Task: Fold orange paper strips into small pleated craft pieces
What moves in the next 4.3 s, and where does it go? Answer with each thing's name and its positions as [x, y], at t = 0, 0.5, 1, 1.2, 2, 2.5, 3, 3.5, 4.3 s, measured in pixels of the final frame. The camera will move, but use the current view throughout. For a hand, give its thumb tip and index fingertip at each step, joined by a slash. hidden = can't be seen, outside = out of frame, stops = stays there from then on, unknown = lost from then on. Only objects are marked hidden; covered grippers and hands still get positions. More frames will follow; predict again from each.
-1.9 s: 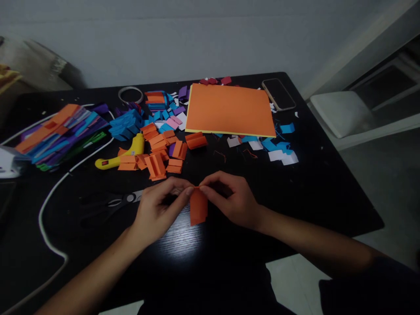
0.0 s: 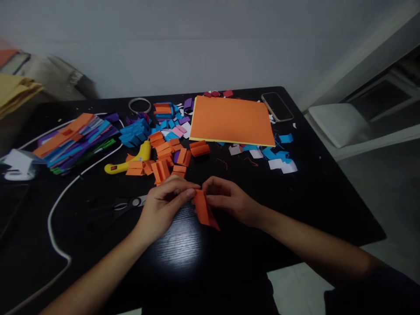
orange paper strip: [203, 208] [195, 201] [200, 209] [200, 211] [203, 208] [206, 207] [197, 211] [198, 209] [197, 187]
left hand: [195, 189]/[198, 189] [190, 182]/[194, 180] [200, 197]/[198, 206] [198, 193]/[198, 200] [197, 195]/[200, 202] [196, 194]/[197, 196] [194, 191]/[191, 186] [195, 190]/[195, 189] [190, 194]/[193, 183]
right hand: [203, 201]/[204, 195] [201, 201]/[203, 186] [204, 188]/[202, 187] [203, 190]/[201, 188] [197, 204]/[198, 186] [204, 199]/[197, 182] [206, 196]/[199, 186] [206, 196]/[199, 187] [209, 182]/[208, 169]

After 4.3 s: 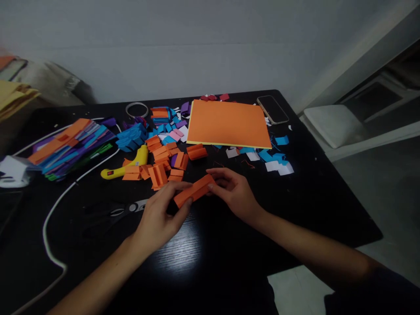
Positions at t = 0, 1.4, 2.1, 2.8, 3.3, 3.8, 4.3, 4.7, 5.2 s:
orange paper strip: [194, 191] [192, 222] [200, 228] [199, 226] [193, 224] [192, 226] [197, 228] [194, 226] [193, 230]
left hand: [187, 199]/[190, 186] [194, 197]/[189, 193] [200, 199]/[194, 199] [194, 197]/[192, 197] [195, 197]/[193, 199] [197, 199]/[193, 198] [193, 201]/[196, 195] [193, 200]/[193, 200] [195, 199]/[193, 196]
right hand: [206, 186]/[205, 173] [204, 199]/[198, 200] [204, 202]/[197, 203] [204, 200]/[198, 202] [201, 201]/[198, 199] [200, 203]/[197, 202] [199, 204]/[199, 197] [200, 203]/[200, 195] [199, 205]/[198, 200]

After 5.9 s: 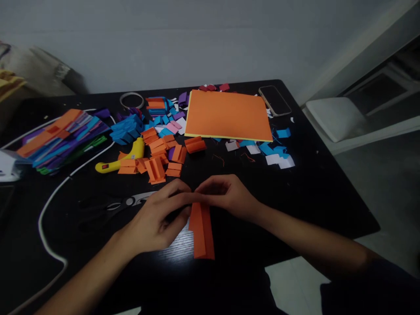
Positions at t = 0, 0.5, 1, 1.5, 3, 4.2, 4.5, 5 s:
orange paper strip: [201, 227] [208, 218] [207, 218] [207, 215] [198, 221] [195, 220] [195, 218] [201, 222]
left hand: [186, 207]/[205, 201] [192, 204]/[197, 198] [192, 202]/[196, 200] [193, 201]/[195, 196] [190, 202]/[193, 198] stops

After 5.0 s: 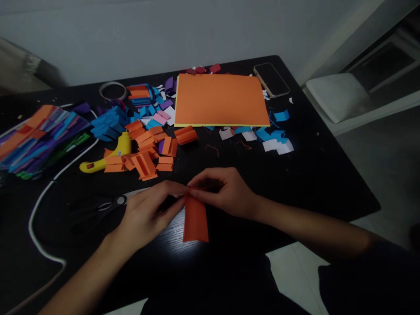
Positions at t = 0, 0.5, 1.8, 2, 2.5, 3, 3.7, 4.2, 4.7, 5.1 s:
orange paper strip: [195, 217] [195, 219] [191, 210] [193, 213] [186, 209] [184, 207] [183, 209] stops
left hand: [183, 198]/[187, 195] [184, 198]/[191, 195] [191, 194]/[191, 193] [191, 193]/[191, 194] [190, 191]/[188, 191] [189, 190]/[186, 191] [187, 190]/[185, 193] stops

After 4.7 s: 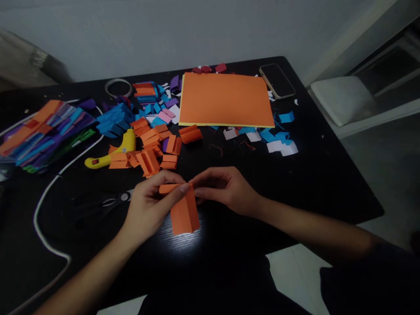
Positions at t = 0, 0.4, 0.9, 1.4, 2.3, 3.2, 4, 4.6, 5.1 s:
orange paper strip: [184, 208] [186, 208] [188, 208] [191, 211] [195, 213] [198, 200] [202, 201] [193, 197] [206, 203]
left hand: [187, 185]/[185, 190] [189, 186]/[187, 190] [184, 184]/[186, 188] [187, 189]/[188, 192] [190, 188]/[191, 194] [188, 184]/[187, 184] [183, 189]/[190, 189] [184, 193]/[186, 188] [186, 201]/[188, 204]
right hand: [193, 195]/[190, 185] [191, 195]/[191, 186] [193, 192]/[191, 185] [191, 197]/[192, 189] [192, 199]/[194, 186] [200, 183]/[194, 179] [197, 181]/[197, 177] [202, 199]/[191, 197] [203, 203]/[197, 205]

